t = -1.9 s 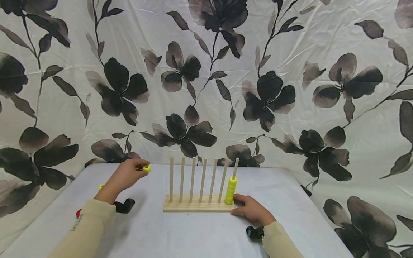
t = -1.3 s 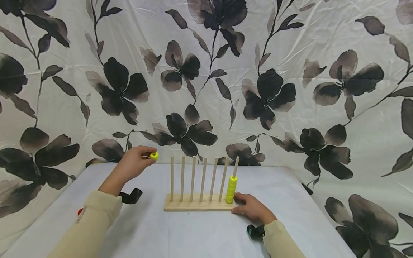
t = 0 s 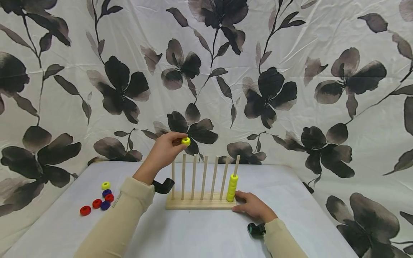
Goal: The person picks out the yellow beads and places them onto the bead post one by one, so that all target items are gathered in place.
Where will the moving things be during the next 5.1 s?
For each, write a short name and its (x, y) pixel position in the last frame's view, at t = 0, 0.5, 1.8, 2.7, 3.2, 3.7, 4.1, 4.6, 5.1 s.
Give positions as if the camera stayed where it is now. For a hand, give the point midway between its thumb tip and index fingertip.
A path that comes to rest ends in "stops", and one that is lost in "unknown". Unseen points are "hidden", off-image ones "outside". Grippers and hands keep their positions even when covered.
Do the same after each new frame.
yellow bead: (186, 142) (196, 140) (222, 143) (235, 150) (237, 152) (239, 153) (239, 155) (235, 173) (235, 173)
left hand: (181, 141) (192, 140) (216, 142) (229, 149) (232, 151) (233, 152) (233, 153) (232, 153) (223, 148)

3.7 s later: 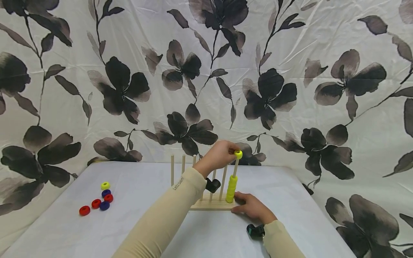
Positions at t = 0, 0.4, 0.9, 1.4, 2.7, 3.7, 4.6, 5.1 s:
yellow bead: (239, 154) (239, 156) (235, 174) stops
left hand: (232, 153) (232, 154) (231, 153) (223, 149) (173, 145) (147, 153) (125, 160) (115, 167)

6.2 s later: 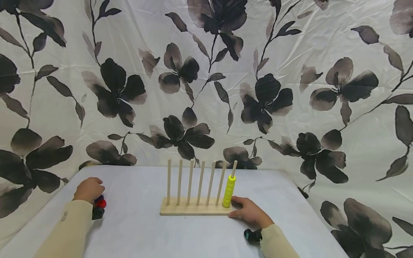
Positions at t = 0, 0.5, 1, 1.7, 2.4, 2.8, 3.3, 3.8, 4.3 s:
yellow bead: hidden hidden hidden (107, 183) (119, 179) (129, 176) (140, 170) (149, 165) (156, 162)
left hand: (97, 185) (94, 189) (95, 187) (104, 182) (117, 179) (126, 175) (137, 167) (145, 163) (151, 159)

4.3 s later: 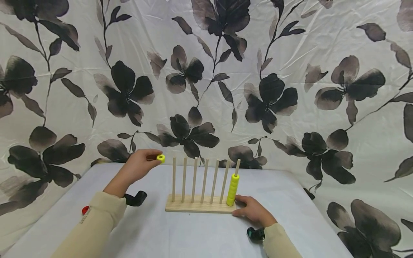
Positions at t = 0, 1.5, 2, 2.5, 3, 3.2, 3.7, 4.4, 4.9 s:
yellow bead: (161, 158) (185, 150) (196, 151) (207, 151) (218, 151) (220, 151) (229, 154) (238, 157) (240, 157)
left hand: (157, 157) (179, 148) (191, 149) (202, 149) (212, 150) (215, 150) (223, 152) (232, 155) (233, 156)

